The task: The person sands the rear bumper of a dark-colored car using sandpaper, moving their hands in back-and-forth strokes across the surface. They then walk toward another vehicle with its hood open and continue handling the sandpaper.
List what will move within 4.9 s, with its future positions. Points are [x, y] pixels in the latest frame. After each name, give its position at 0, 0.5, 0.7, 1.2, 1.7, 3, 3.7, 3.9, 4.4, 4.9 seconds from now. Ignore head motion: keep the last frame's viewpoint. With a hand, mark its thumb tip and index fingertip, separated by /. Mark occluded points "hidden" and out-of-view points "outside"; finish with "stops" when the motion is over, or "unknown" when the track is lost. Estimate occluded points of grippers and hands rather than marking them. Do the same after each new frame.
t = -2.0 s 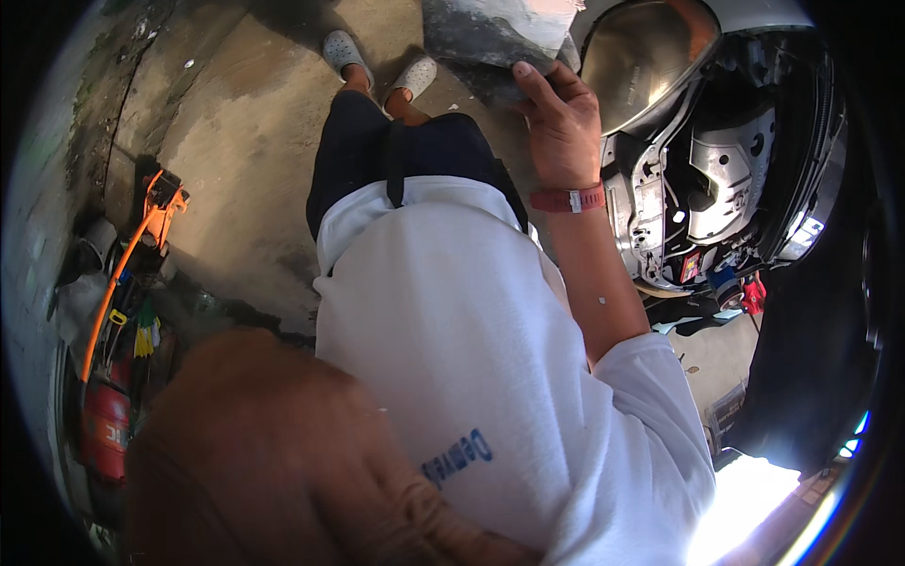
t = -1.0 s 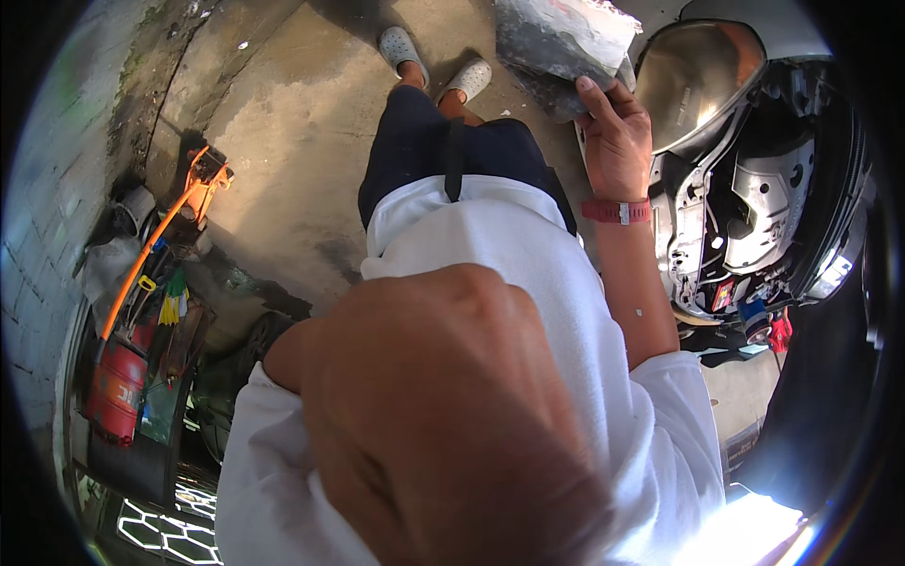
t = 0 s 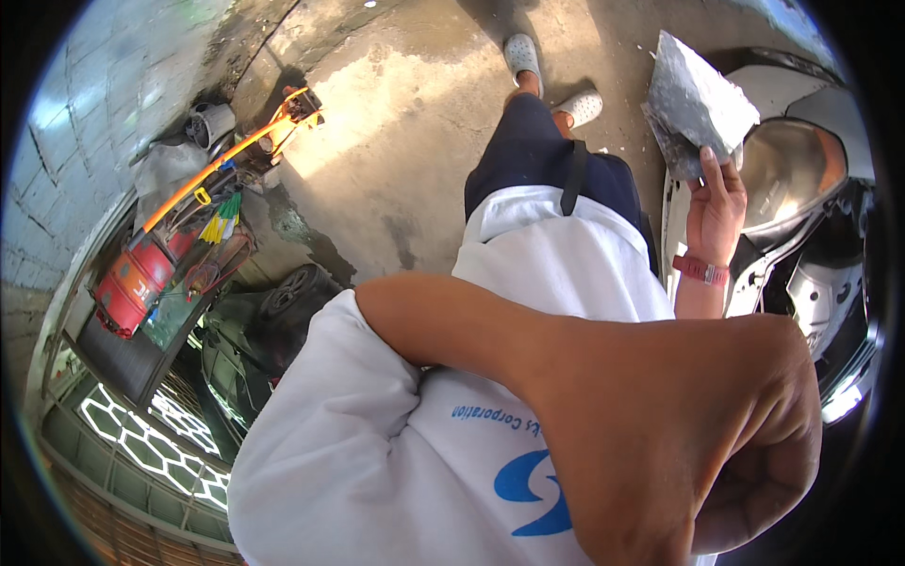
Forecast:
putty-smeared metal scraper blade: [699, 96] [695, 101] [697, 100] [701, 92] [675, 83] [749, 89] hidden hidden hidden hidden
gray metal scraper blade: [674, 150] [674, 149] [674, 147] [677, 149] [661, 143] [628, 100] [513, 24] [530, 4] hidden hidden
left hand: outside/[663, 533] outside/[634, 524] outside/[624, 536] outside/[652, 554] [503, 507]/[613, 455] [668, 155]/[673, 83] [493, 22]/outside outside unknown
right hand: [709, 153]/[707, 146] [704, 147]/[697, 140] [705, 145]/[699, 136] [707, 149]/[708, 147] [675, 134]/[668, 131] [763, 93]/[773, 69] unknown

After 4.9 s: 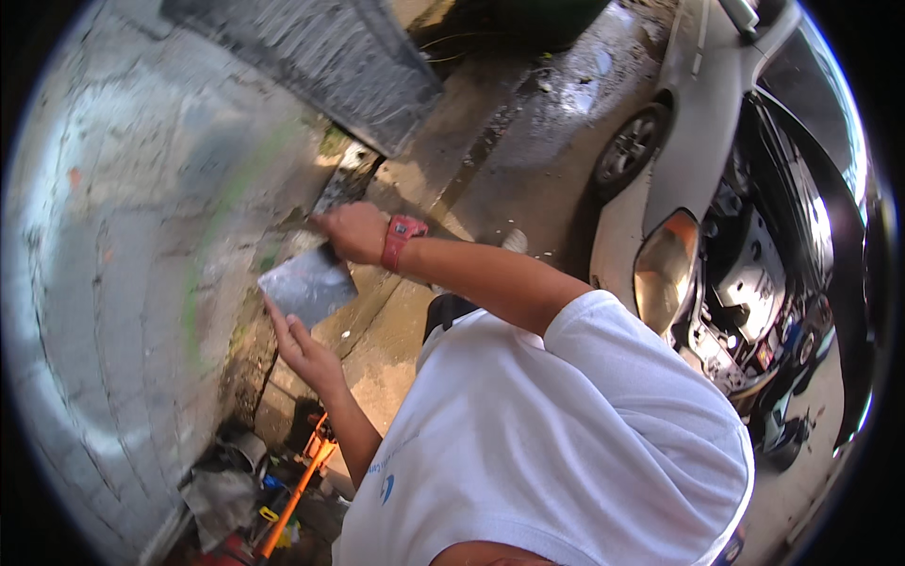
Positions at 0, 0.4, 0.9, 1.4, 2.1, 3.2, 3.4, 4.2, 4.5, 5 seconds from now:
putty-smeared metal scraper blade: [477, 188] [486, 101] [538, 81] [527, 64] [415, 38] [440, 67] [357, 57] [444, 74] [348, 79] [428, 93]
gray metal scraper blade: [308, 286] [298, 235] [476, 91] [474, 55] [373, 46] [380, 62] [403, 29] [372, 80] [387, 45] [387, 61]
left hand: [289, 318]/[266, 296] [295, 261]/[280, 255] [476, 119]/[461, 86] [471, 62]/[470, 54] [379, 41]/[398, 57] [361, 49]/[381, 61] [350, 32]/[390, 44] [364, 68]/[384, 85] [298, 29]/[390, 51] [371, 68]/[388, 60]
right hand: [325, 234]/[313, 221] [494, 92]/[500, 87] [544, 71]/[549, 72] [533, 56]/[542, 61] [431, 29]/[453, 34] [449, 61]/[464, 71] [368, 50]/[387, 56] [452, 67]/[463, 75] [354, 66]/[375, 68] [442, 83]/[430, 86]

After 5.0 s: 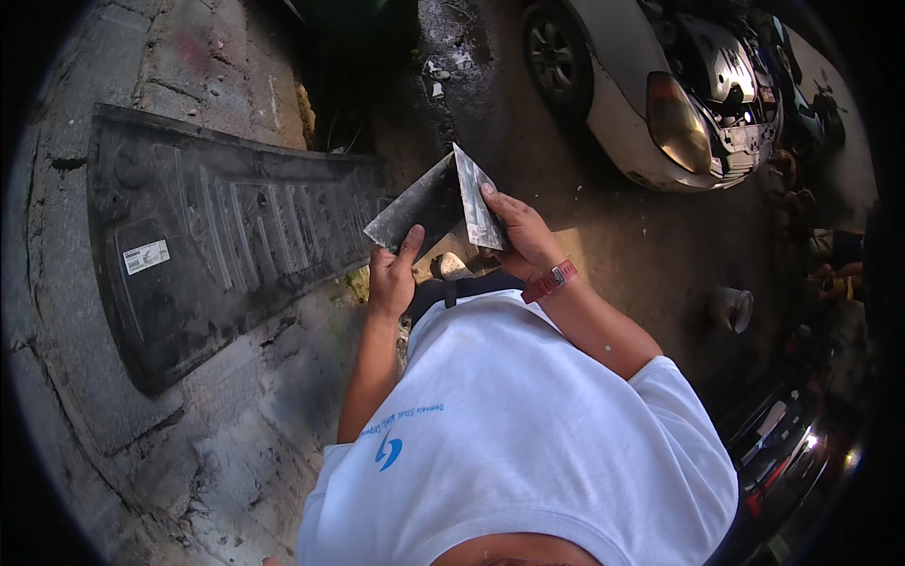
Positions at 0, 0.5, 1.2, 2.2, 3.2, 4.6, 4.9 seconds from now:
putty-smeared metal scraper blade: [478, 202] [436, 203] [450, 204] [418, 168] [582, 227] [707, 251] [692, 290]
gray metal scraper blade: [420, 212] [394, 231] [387, 219] [369, 211] [534, 214] [679, 272] [644, 300]
left hand: [417, 232]/[417, 210] [404, 238]/[414, 231] [398, 227]/[394, 207] [362, 219]/[351, 222] [532, 244]/[485, 182] [687, 295]/[675, 257] [657, 311]/[653, 280]
right hand: [482, 185]/[468, 193] [441, 193]/[452, 179] [470, 172]/[452, 176] [442, 199]/[425, 172] [594, 214]/[596, 206] [719, 245]/[712, 232] [690, 303]/[696, 274]

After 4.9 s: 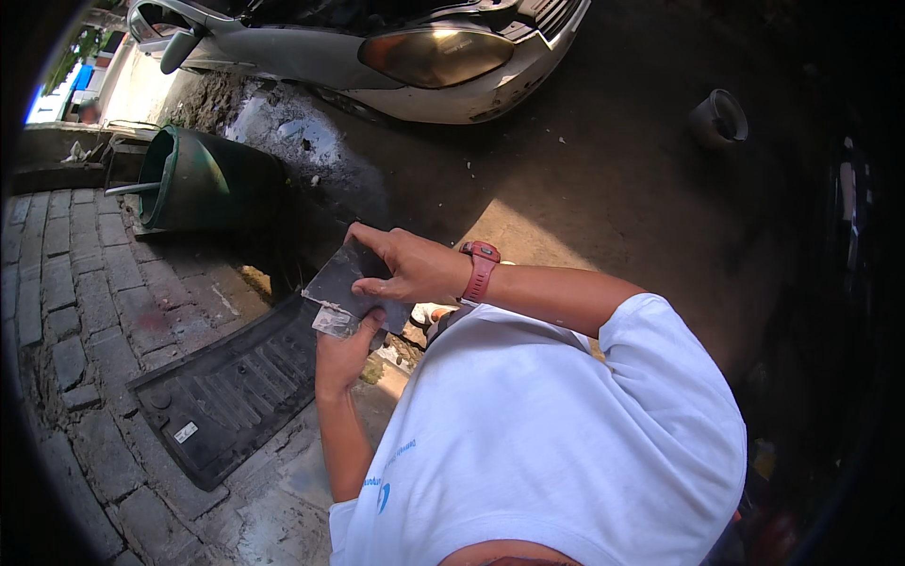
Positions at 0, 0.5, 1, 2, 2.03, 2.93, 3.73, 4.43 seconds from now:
putty-smeared metal scraper blade: [359, 280] [372, 312] [400, 197] [423, 290] [423, 262] [387, 235] [345, 275] [275, 324]
gray metal scraper blade: [339, 321] [328, 271] [345, 278] [389, 291] [387, 289] [378, 264] [291, 288] [257, 305]
left hand: [383, 310]/[366, 284] [345, 297]/[344, 270] [362, 291]/[353, 278] [385, 295]/[374, 267] [385, 294]/[375, 269] [398, 272]/[394, 264] [286, 297]/[291, 276] [246, 317]/[256, 280]
right hand: [361, 296]/[358, 259] [371, 299]/[351, 280] [393, 198]/[393, 189] [416, 276]/[394, 268] [419, 263]/[399, 259] [380, 235]/[386, 216] [342, 259]/[342, 268] [263, 315]/[264, 296]

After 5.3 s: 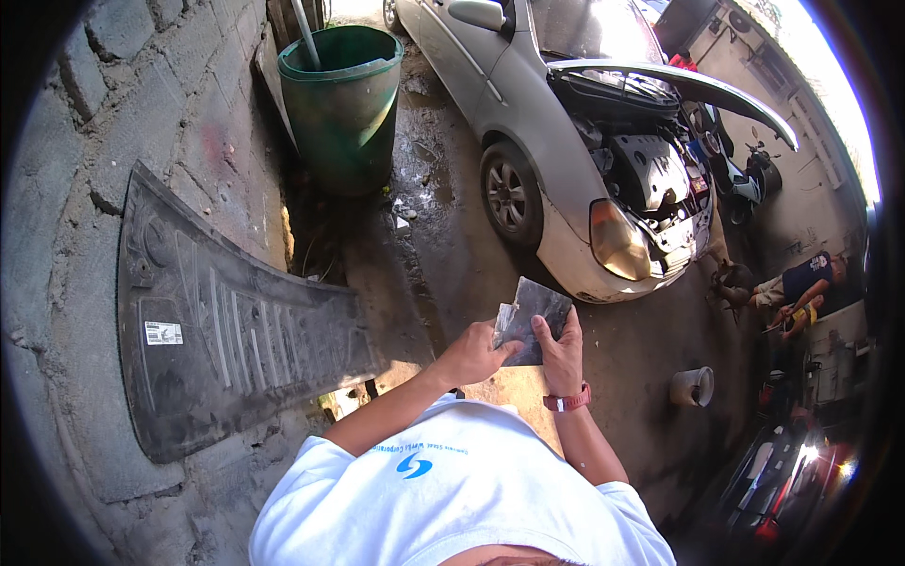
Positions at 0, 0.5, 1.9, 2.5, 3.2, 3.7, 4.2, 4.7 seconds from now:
putty-smeared metal scraper blade: [536, 320] [541, 351] [512, 294] [497, 287] [500, 320] [482, 345] [518, 333] [592, 356]
gray metal scraper blade: [505, 323] [487, 329] [504, 347] [551, 331] [536, 327] [524, 348] [567, 330] [606, 361]
left hand: [522, 345]/[518, 336] [477, 317]/[478, 319] [490, 333]/[500, 328] [495, 328]/[487, 303] [512, 346]/[515, 324] [512, 370]/[513, 343] [539, 354]/[524, 331] [605, 354]/[593, 342]
right hand: [537, 314]/[544, 305] [540, 335]/[537, 320] [574, 327]/[564, 315] [565, 327]/[570, 320] [550, 318]/[554, 313] [552, 320]/[564, 308] [581, 318]/[589, 311] [620, 348]/[614, 342]

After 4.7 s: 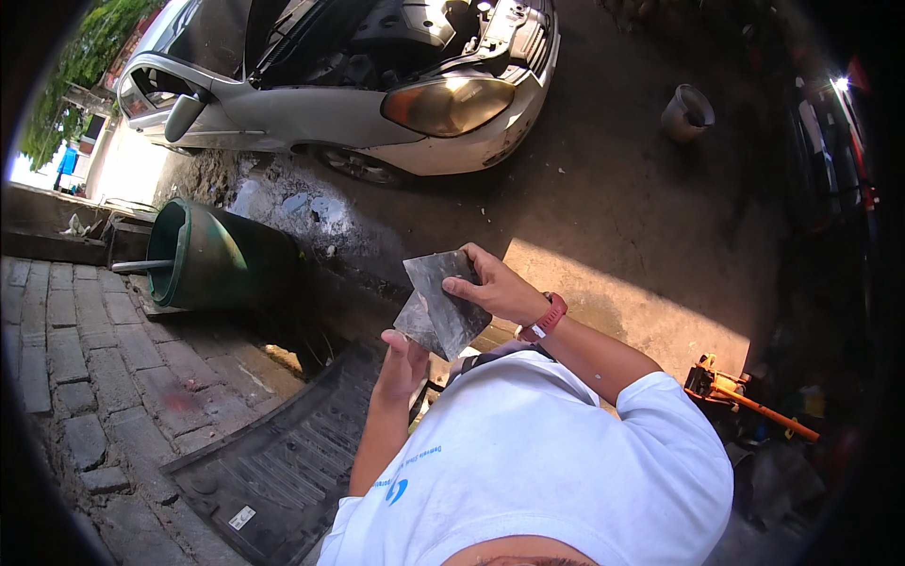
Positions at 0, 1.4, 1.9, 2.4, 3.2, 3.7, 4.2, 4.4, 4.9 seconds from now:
putty-smeared metal scraper blade: [414, 323] [626, 138] [635, 61] [642, 52] [639, 32] [628, 38] [623, 43] [646, 40] [718, 98]
gray metal scraper blade: [448, 300] [657, 122] [661, 99] [674, 59] [652, 55] [675, 42] [651, 60] [657, 62] [742, 129]
left hand: [403, 326]/[425, 290] [643, 140]/[633, 160] [634, 64]/[635, 66] [651, 52]/[647, 59] [631, 21]/[635, 35] [627, 41]/[627, 42] [639, 51]/[634, 61] [641, 30]/[654, 50] [717, 102]/[719, 104]
right hand: [443, 279]/[450, 262] [656, 116]/[661, 113] [671, 89]/[660, 93] [673, 52]/[677, 54] [656, 40]/[647, 41] [682, 37]/[677, 40] [657, 54]/[662, 58] [667, 54]/[671, 66] [754, 127]/[744, 124]

